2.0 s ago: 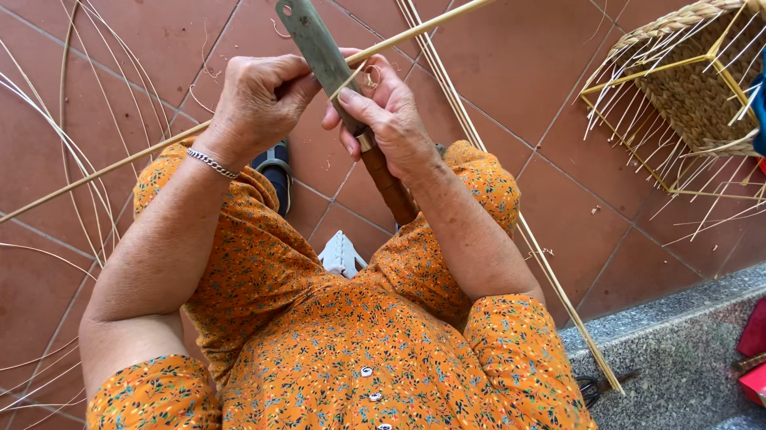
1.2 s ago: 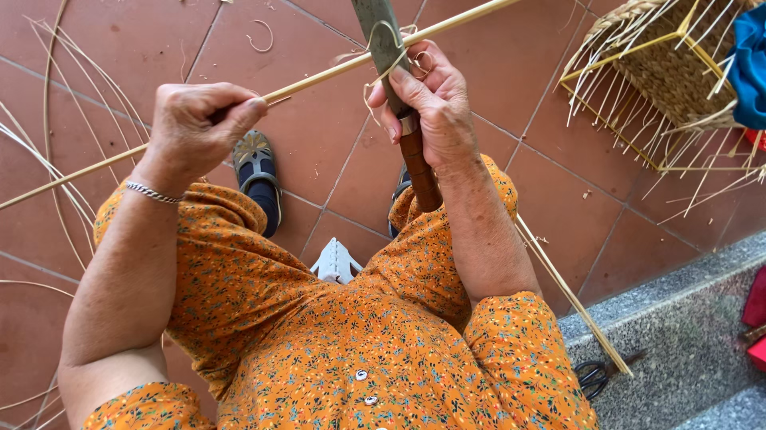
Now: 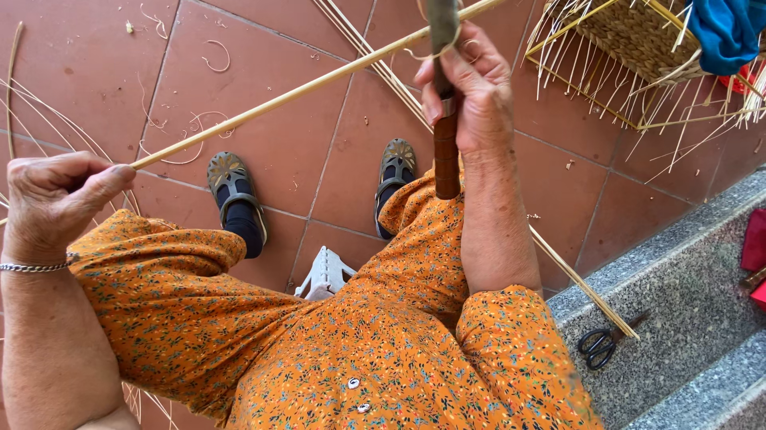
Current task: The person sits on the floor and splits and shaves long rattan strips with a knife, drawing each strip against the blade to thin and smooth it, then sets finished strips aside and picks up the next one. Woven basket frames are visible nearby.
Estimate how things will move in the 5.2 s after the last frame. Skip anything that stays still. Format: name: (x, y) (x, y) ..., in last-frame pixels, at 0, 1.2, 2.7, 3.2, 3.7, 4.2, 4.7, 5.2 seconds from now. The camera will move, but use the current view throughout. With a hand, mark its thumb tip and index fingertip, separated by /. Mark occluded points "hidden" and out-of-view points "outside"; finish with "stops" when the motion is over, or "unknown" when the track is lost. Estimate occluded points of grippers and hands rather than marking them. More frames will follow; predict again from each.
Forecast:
knife with wooden handle: (445, 90) (297, 138) (441, 89) (480, 89) (479, 95) (358, 131) (372, 130) (338, 138)
long rattan strip: (263, 107) (229, 127) (284, 98) (288, 103) (155, 82) (69, 134) (136, 148) (217, 137)
left hand: (127, 169)/(125, 179) (233, 135)/(226, 131) (115, 155)/(113, 166) (83, 194)/(69, 207) (85, 161)/(72, 166) (97, 115)/(97, 110) (173, 116)/(176, 110) (268, 128)/(254, 98)
right hand: (452, 51)/(443, 27) (290, 123)/(274, 92) (447, 56)/(446, 33) (495, 54)/(495, 32) (500, 59)/(495, 31) (351, 137)/(344, 82) (369, 140)/(351, 99) (325, 108)/(310, 66)

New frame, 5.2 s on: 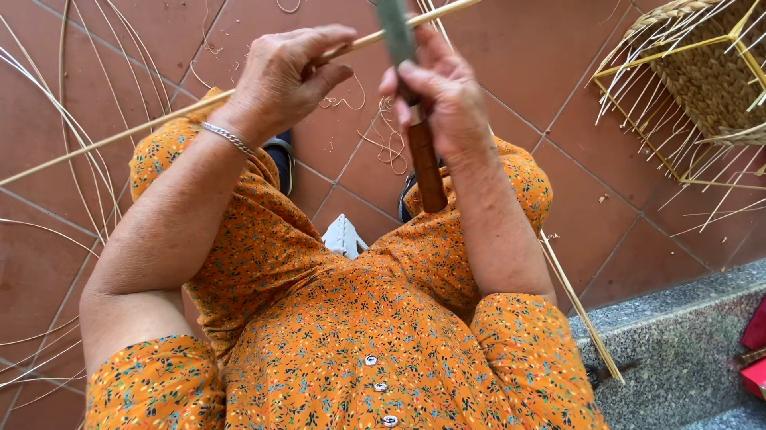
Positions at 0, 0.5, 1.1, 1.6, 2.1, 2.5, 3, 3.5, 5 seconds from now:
knife with wooden handle: (412, 102) (539, 81) (375, 89) (413, 80) (442, 76) (450, 77) (446, 75) (442, 72) (410, 84)
long rattan strip: (293, 67) (276, 57) (322, 52) (316, 55) (312, 52) (309, 52) (314, 54) (312, 55) (327, 44)
left hand: (344, 72)/(340, 36) (252, 68)/(251, 65) (322, 57)/(319, 57) (305, 63)/(301, 61) (288, 63)/(285, 59) (260, 65)/(257, 69) (258, 71)/(254, 72) (258, 71)/(254, 73) (350, 68)/(338, 25)
right hand: (410, 65)/(407, 18) (583, 18)/(571, 11) (363, 64)/(354, 35) (408, 53)/(400, 18) (440, 42)/(433, 24) (448, 47)/(439, 19) (444, 51)/(436, 25) (440, 39)/(435, 19) (406, 62)/(408, 26)

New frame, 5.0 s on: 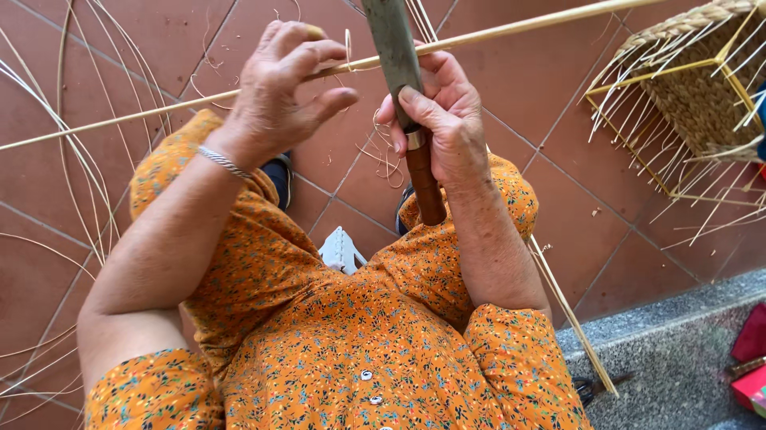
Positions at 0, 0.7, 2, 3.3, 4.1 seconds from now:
knife with wooden handle: (409, 110) (377, 117) (396, 118) (491, 108) (525, 112)
long rattan strip: (329, 72) (323, 88) (331, 80) (328, 80) (340, 79)
left hand: (351, 94)/(340, 55) (316, 24)/(318, 38) (328, 75)/(329, 68) (271, 89)/(275, 84) (181, 101)/(184, 103)
right hand: (406, 89)/(407, 55) (378, 100)/(373, 70) (394, 112)/(393, 44) (502, 70)/(498, 47) (539, 74)/(549, 39)

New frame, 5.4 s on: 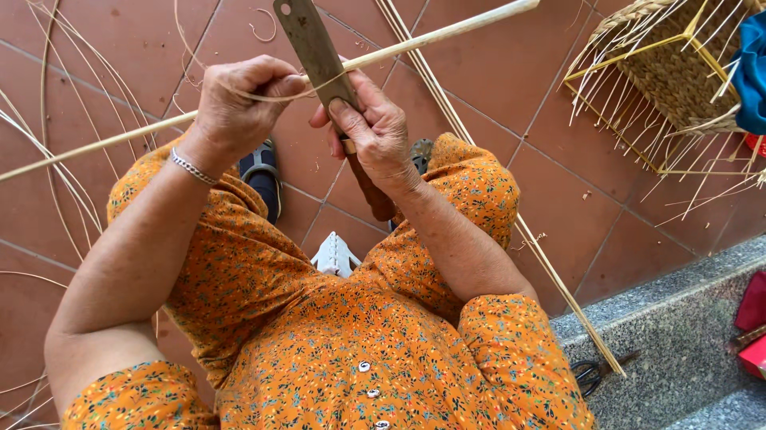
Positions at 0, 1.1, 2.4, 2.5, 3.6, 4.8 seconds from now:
knife with wooden handle: (339, 113) (502, 104) (436, 180) (430, 185) (438, 253) (427, 261)
long rattan strip: (293, 81) (232, 83) (210, 97) (208, 89) (262, 219) (291, 230)
left hand: (303, 84)/(298, 78) (232, 73)/(234, 95) (265, 85)/(268, 80) (254, 78)/(258, 76) (325, 221)/(318, 217) (375, 239)/(370, 232)
right hand: (334, 102)/(323, 72) (537, 62)/(524, 41) (452, 142)/(428, 104) (456, 148)/(424, 113) (468, 250)/(422, 203) (454, 262)/(394, 225)

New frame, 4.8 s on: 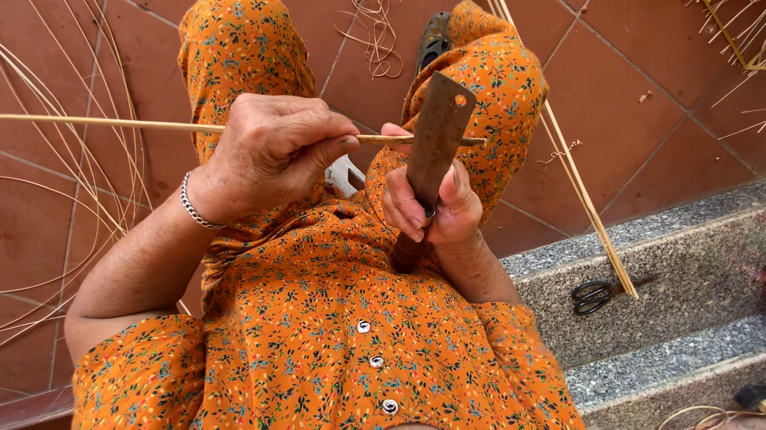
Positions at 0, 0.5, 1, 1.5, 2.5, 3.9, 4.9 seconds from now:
knife with wooden handle: (427, 177) (421, 176) (421, 175) (421, 165) (412, 174) (421, 182) (495, 140)
long rattan strip: (239, 129) (238, 131) (239, 138) (241, 138) (238, 141) (263, 159) (281, 102)
left hand: (357, 145)/(350, 135) (353, 145)/(353, 137) (357, 151)/(357, 144) (363, 149)/(362, 142) (355, 162)/(354, 152) (325, 178)/(326, 172) (305, 100)/(296, 94)
right hand: (462, 179)/(387, 126) (457, 169)/(383, 131) (456, 165)/(389, 135) (454, 160)/(387, 133) (445, 175)/(373, 143) (448, 188)/(373, 158) (545, 133)/(471, 63)

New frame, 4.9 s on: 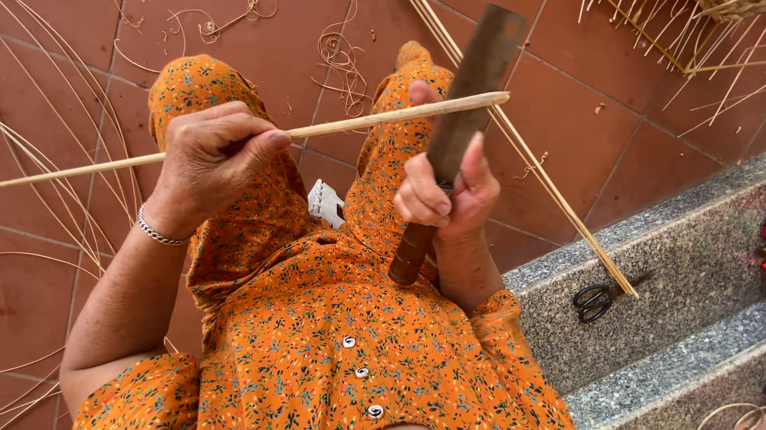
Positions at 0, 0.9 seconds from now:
knife with wooden handle: (450, 149) (396, 130)
long rattan strip: (263, 140) (274, 113)
left hand: (284, 138)/(277, 134) (493, 57)/(490, 25)
right hand: (488, 138)/(419, 90) (409, 95)/(375, 125)

